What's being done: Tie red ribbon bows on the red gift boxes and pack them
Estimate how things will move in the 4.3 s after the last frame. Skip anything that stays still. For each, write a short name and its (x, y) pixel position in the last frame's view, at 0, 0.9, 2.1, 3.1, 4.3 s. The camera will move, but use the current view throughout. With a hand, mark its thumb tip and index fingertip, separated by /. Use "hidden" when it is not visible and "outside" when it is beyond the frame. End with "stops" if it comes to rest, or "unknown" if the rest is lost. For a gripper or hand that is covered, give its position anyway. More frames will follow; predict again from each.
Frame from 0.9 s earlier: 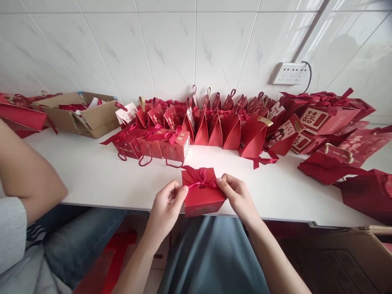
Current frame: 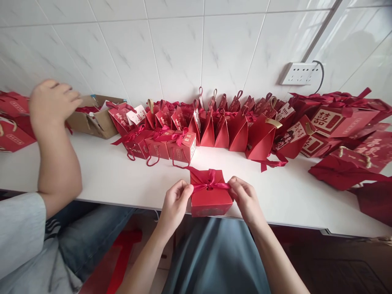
red gift box with ribbon bow: (210, 193) (191, 185) (204, 193) (212, 208) (207, 202)
left hand: (191, 186)/(183, 197) (176, 181)/(169, 171) (182, 184)/(182, 183) (203, 194)/(194, 207) (190, 182)/(178, 197)
right hand: (231, 177)/(234, 192) (219, 182)/(217, 182) (205, 214)/(216, 166) (213, 234)/(222, 176) (221, 174)/(232, 194)

